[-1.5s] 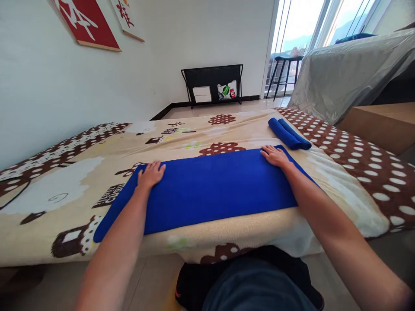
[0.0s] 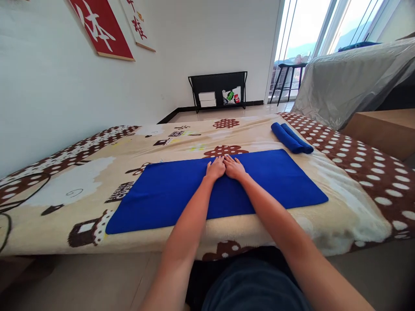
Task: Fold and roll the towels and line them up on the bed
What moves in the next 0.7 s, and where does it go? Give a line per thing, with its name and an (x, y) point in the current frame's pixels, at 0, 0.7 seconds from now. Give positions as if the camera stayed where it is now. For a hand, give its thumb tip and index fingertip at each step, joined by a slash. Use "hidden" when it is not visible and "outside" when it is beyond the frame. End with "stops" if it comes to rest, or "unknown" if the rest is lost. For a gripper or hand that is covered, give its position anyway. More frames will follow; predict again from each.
left hand: (221, 163)/(221, 157) (205, 165)/(204, 157)
right hand: (221, 166)/(220, 158) (243, 160)/(242, 153)

